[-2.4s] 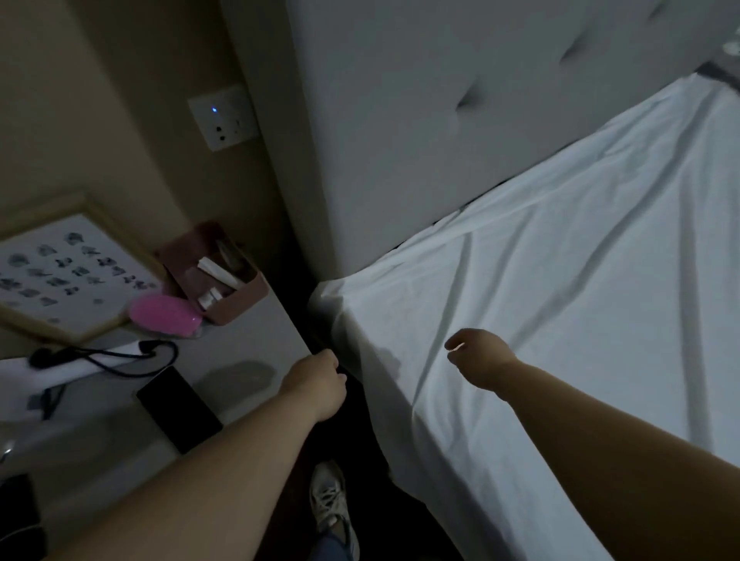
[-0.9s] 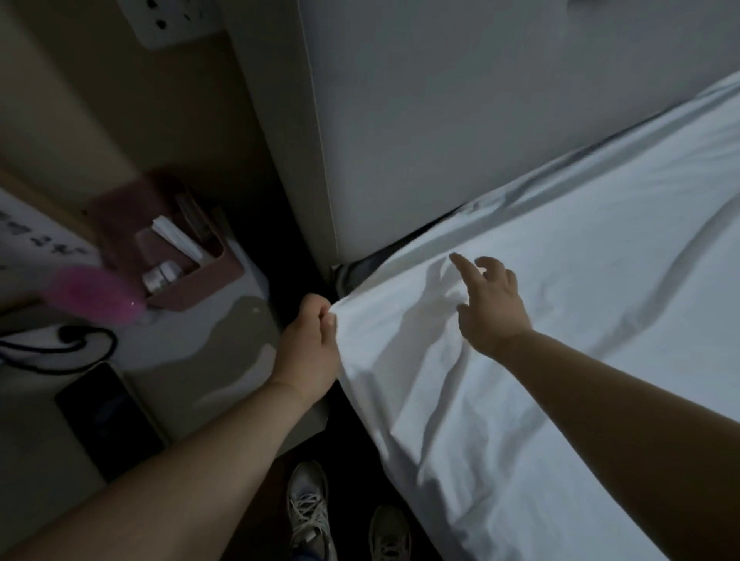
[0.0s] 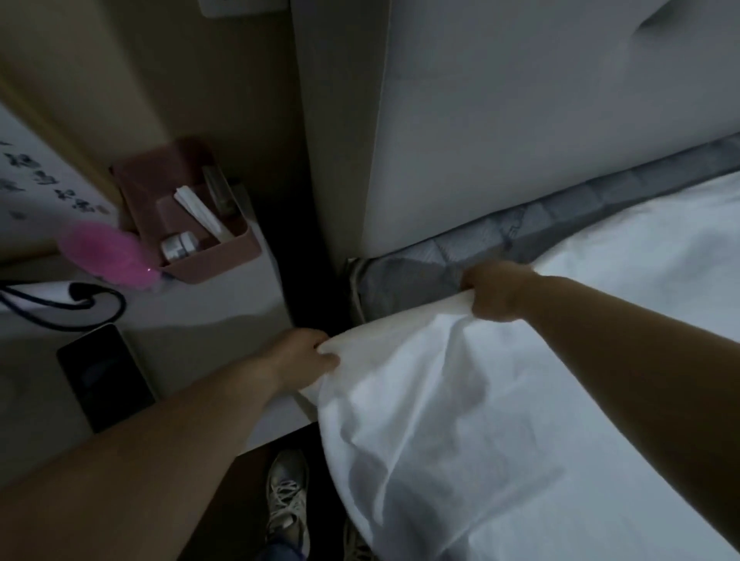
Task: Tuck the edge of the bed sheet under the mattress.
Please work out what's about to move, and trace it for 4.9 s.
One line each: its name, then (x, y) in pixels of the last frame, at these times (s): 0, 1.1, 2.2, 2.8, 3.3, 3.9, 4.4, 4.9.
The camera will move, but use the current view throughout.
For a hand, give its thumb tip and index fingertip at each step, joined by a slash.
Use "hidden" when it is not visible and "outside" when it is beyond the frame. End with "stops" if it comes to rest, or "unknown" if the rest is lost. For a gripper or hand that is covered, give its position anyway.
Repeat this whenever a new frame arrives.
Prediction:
white bed sheet: (532, 405) (549, 380) (480, 349) (473, 357) (535, 371) (689, 295) (711, 295) (714, 277)
left hand: (339, 356)/(335, 356) (396, 276)/(391, 276) (325, 260)/(319, 269) (377, 283)/(352, 259) (416, 293)/(402, 267) (578, 235)/(566, 210) (587, 204)/(581, 197) (573, 210)/(567, 193)
right hand: (476, 300)/(465, 292) (445, 276)/(425, 263) (463, 235)/(469, 227) (417, 250)/(433, 226) (494, 275)/(490, 256) (590, 321)/(627, 304) (622, 281)/(661, 273) (630, 273)/(660, 265)

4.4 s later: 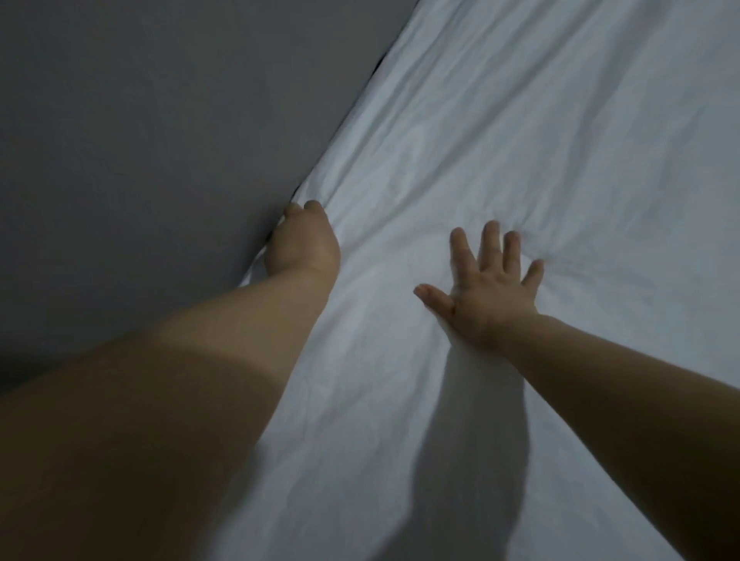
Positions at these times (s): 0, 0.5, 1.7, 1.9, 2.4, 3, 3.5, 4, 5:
white bed sheet: (520, 220) (508, 194) (493, 195) (492, 201) (488, 200) (482, 204) (407, 259) (408, 326) (390, 427)
left hand: (312, 227)/(307, 217) (308, 241)/(291, 223) (316, 255)/(288, 233) (329, 240)/(291, 210) (330, 220)/(291, 215) (349, 216)/(288, 208) (307, 314)/(227, 308) (249, 417)/(162, 409) (289, 379)/(245, 337)
right hand: (420, 283)/(459, 228) (422, 266)/(450, 220) (417, 268)/(451, 222) (419, 267)/(452, 221) (417, 269)/(451, 222) (417, 268)/(450, 221) (415, 274)/(450, 227) (275, 394)/(314, 318) (331, 334)/(367, 262)

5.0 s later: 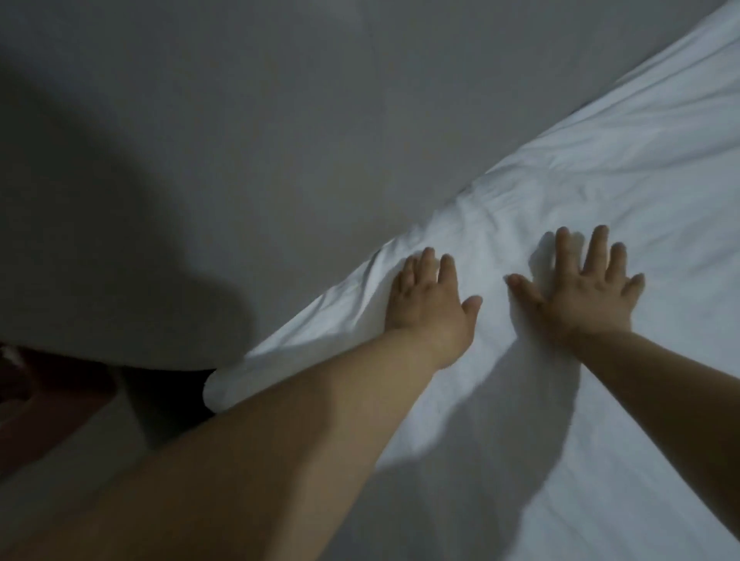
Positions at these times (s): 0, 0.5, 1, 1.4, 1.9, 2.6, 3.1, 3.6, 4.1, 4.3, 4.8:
white bed sheet: (532, 370) (658, 261) outside outside outside outside outside outside outside outside outside
left hand: (474, 288)/(444, 243) (581, 208)/(530, 158) (627, 106)/(622, 100) (633, 106)/(601, 87) (661, 104)/(601, 92) (660, 124)/(618, 91) (707, 89)/(666, 58) (705, 69)/(666, 42) (698, 152)/(661, 110) (655, 157)/(628, 119) (484, 253)/(456, 208)
right hand: (514, 273)/(567, 230) (658, 195)/(699, 168) (680, 188)/(721, 173) (679, 189)/(713, 178) (675, 190)/(710, 180) outside (738, 131)/outside (739, 131)/outside outside outside outside

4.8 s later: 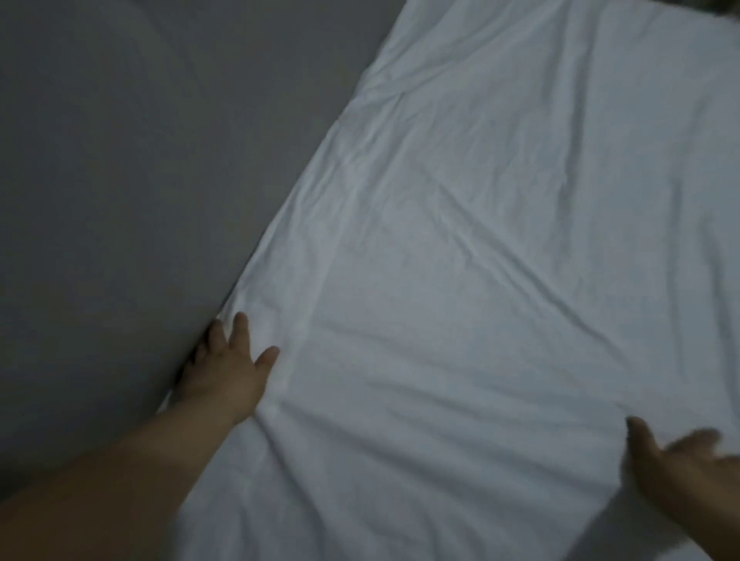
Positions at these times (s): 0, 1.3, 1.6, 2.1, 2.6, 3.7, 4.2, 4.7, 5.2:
white bed sheet: (486, 289) (499, 555) outside outside outside (734, 317) (627, 293) (673, 340) outside
left hand: (271, 342)/(233, 309) outside outside outside outside (643, 326)/(606, 291) (570, 332)/(533, 298) (576, 330)/(530, 299) outside
right hand: (619, 405)/(696, 439) outside outside outside outside outside outside outside outside

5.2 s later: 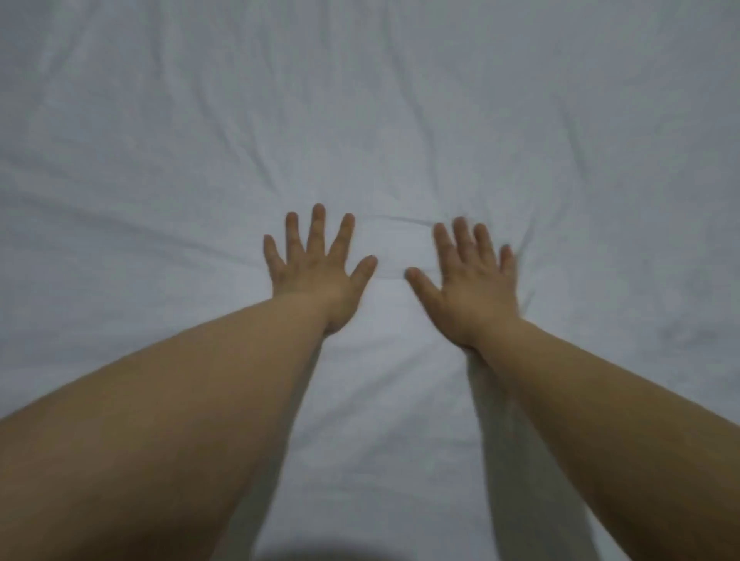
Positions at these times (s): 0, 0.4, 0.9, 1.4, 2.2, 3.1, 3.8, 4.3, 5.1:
white bed sheet: (370, 197) (540, 181) (715, 268) outside outside outside outside outside outside
left hand: (368, 247)/(346, 207) (544, 269)/(520, 220) (621, 338)/(568, 292) outside outside outside outside outside outside
right hand: (410, 269)/(438, 223) (615, 307)/(640, 260) outside outside outside outside outside outside outside

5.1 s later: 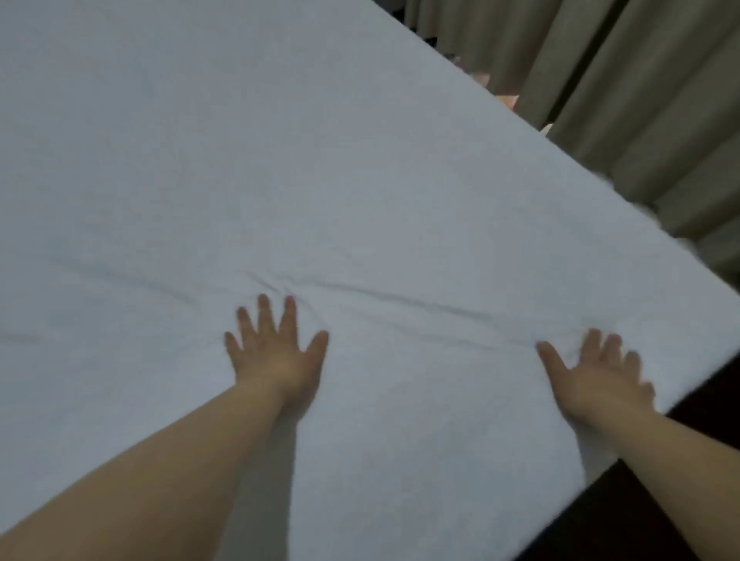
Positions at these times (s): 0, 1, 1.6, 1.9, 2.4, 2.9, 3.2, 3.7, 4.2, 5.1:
white bed sheet: (289, 231) (65, 199) (65, 199) (65, 199) (65, 199) (65, 199) (65, 199) (65, 199) (65, 199) outside
left hand: (320, 331)/(286, 294) (591, 217)/(550, 208) outside outside outside outside outside outside outside outside
right hand: (545, 341)/(600, 335) outside outside outside outside outside outside outside outside outside

